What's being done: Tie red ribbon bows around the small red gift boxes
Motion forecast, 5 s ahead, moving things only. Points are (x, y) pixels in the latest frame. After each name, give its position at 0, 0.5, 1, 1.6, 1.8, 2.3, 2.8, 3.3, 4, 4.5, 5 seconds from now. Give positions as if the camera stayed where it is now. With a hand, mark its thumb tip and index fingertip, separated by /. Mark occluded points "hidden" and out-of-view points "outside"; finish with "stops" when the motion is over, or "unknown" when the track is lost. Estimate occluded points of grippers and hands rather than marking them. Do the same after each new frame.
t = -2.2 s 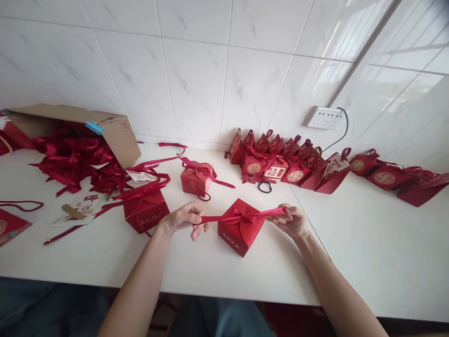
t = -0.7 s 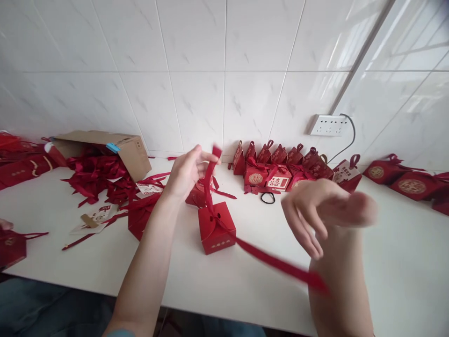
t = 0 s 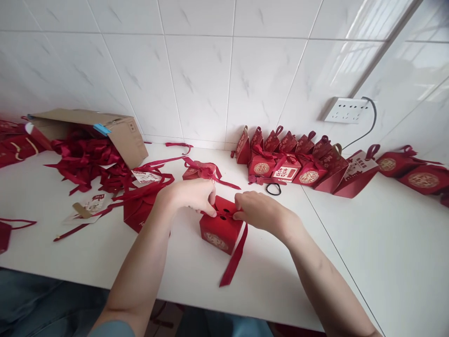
small red gift box: (221, 227) (222, 231) (223, 233) (226, 225) (228, 221) (227, 220) (224, 223) (213, 228) (213, 230) (209, 236) (209, 240)
red satin ribbon: (232, 223) (229, 226) (220, 220) (229, 220) (229, 215) (228, 215) (225, 216) (213, 215) (210, 206) (208, 207) (213, 186)
left hand: (216, 216)/(211, 211) (211, 225)/(205, 231) (217, 225)/(216, 224) (217, 213)/(222, 218) (214, 209)/(219, 212) (216, 212)/(218, 211) (211, 208)/(214, 207) (197, 208)/(198, 208) (184, 195)/(190, 200) (161, 170)/(164, 173) (191, 147)/(194, 159)
right hand: (238, 214)/(242, 215) (234, 218)/(234, 215) (224, 215)/(221, 223) (232, 213)/(235, 218) (230, 209)/(229, 209) (231, 208)/(229, 210) (226, 213)/(229, 213) (229, 229)/(237, 229) (232, 205)/(239, 211) (249, 154)/(238, 169) (227, 155)/(228, 165)

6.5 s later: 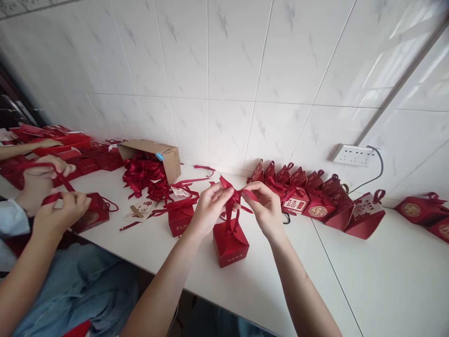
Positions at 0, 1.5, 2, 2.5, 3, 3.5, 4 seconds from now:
small red gift box: (230, 242) (232, 241) (231, 241) (231, 241) (232, 242) (231, 243) (239, 252)
red satin ribbon: (235, 198) (236, 209) (231, 229) (231, 232) (231, 233) (231, 237) (240, 246)
left hand: (234, 188)/(235, 193) (227, 208)/(231, 207) (179, 230)/(175, 235) (176, 244)/(172, 247) (187, 248)/(181, 237) (221, 236)/(213, 248) (226, 242)/(214, 251)
right hand: (242, 193)/(243, 195) (247, 198)/(248, 192) (286, 215)/(290, 212) (287, 220)/(294, 219) (275, 224)/(279, 222) (244, 233)/(250, 244) (258, 248)/(263, 258)

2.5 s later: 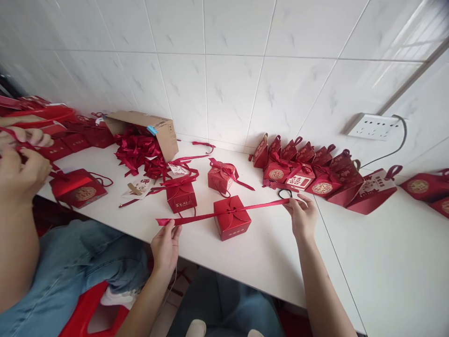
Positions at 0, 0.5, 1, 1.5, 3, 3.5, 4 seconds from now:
small red gift box: (232, 218) (232, 219) (231, 220) (240, 228) stops
red satin ribbon: (231, 210) (231, 210) (231, 214) (240, 223) (234, 220) (235, 219) (237, 217)
left hand: (175, 221)/(172, 224) (186, 224)/(180, 215) (221, 214)/(213, 225) (227, 220)/(214, 227) (220, 223)/(225, 223) (224, 226)/(230, 224) (237, 208)/(235, 213)
right hand: (290, 198)/(297, 197) (277, 201)/(281, 199) (245, 210)/(251, 221) (259, 225)/(263, 234) (240, 212)/(233, 217) (245, 211)/(240, 221) (242, 214)/(237, 217)

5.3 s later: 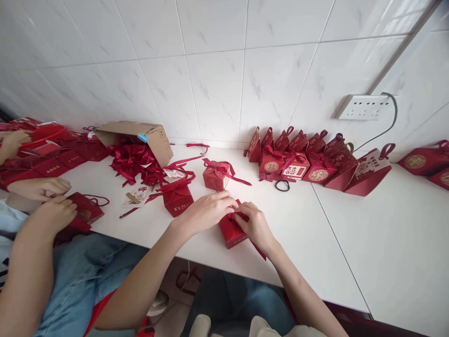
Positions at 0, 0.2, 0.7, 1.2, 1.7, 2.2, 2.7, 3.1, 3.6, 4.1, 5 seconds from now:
red satin ribbon: (235, 214) (232, 215) (232, 215) (232, 216) (232, 218) (232, 219) (233, 222) (234, 225) (235, 221) (233, 220) (236, 222)
left hand: (230, 208)/(236, 213) (232, 204)/(236, 207) (227, 217)/(231, 218) (231, 219)/(233, 221) (228, 212)/(234, 220) (227, 213)/(230, 226) (222, 220)/(225, 224) (222, 224)/(222, 229) (225, 222)/(223, 229) stops
right hand: (235, 213)/(229, 216) (236, 215)/(231, 222) (237, 215)/(234, 216) (239, 214)/(234, 217) (238, 220)/(233, 220) (236, 221)/(234, 222) (247, 223)/(240, 224) (252, 228)/(248, 224) (249, 205)/(253, 211) (245, 196)/(248, 198) (243, 220)/(247, 230)

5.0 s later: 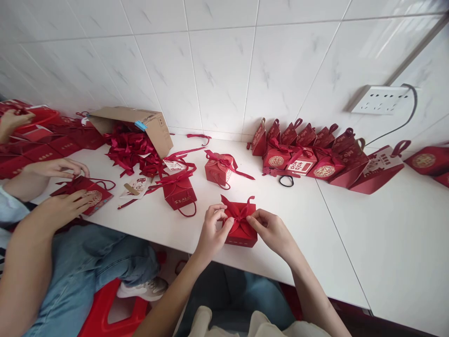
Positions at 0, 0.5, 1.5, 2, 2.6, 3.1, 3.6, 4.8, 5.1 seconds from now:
red satin ribbon: (240, 217) (240, 217) (244, 214) (246, 210) (247, 212) (242, 217) (245, 220) stops
left hand: (230, 218)/(228, 226) (229, 218)/(225, 227) (240, 217)/(243, 217) (241, 216)/(240, 221) (241, 214)/(244, 206) (231, 219)/(228, 223) (233, 218)/(230, 225) (235, 222)/(228, 231) (235, 223)/(228, 231)
right hand: (247, 215)/(251, 226) (254, 216)/(259, 228) (257, 214)/(254, 202) (254, 193)/(251, 201) (258, 216)/(266, 231) (257, 221)/(258, 228) (259, 215)/(267, 233) (259, 224)/(266, 233) (261, 223)/(270, 239)

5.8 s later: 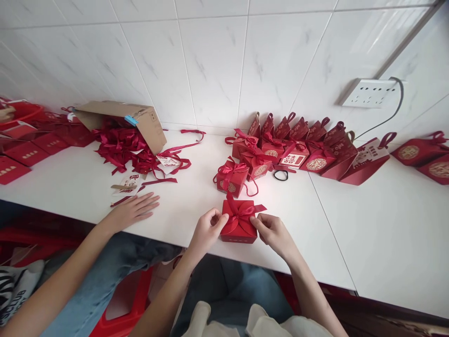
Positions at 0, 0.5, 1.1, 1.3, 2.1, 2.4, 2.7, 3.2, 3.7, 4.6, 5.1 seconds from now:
small red gift box: (239, 221) (240, 220) (233, 221) (213, 230) (232, 222) (234, 223) (242, 222) (241, 222) (243, 221) (244, 221) (241, 222)
red satin ribbon: (239, 215) (240, 216) (234, 215) (209, 226) (231, 219) (235, 217) (242, 217) (240, 217) (245, 216) (245, 216) (241, 217)
left hand: (227, 214)/(219, 226) (228, 213)/(219, 224) (214, 213)/(208, 197) (192, 201)/(191, 196) (211, 222)/(208, 225) (216, 241)/(213, 246) (211, 257)/(210, 258) (232, 207)/(233, 211) (243, 205)/(237, 212) (239, 204)/(233, 206) (231, 210)/(229, 208)
right hand: (249, 215)/(264, 231) (257, 213)/(267, 226) (265, 214)/(254, 220) (266, 214)/(259, 227) (239, 246)/(255, 204) (237, 246)/(256, 203) (253, 243)/(256, 202) (245, 250)/(253, 199) (247, 240)/(254, 201) stops

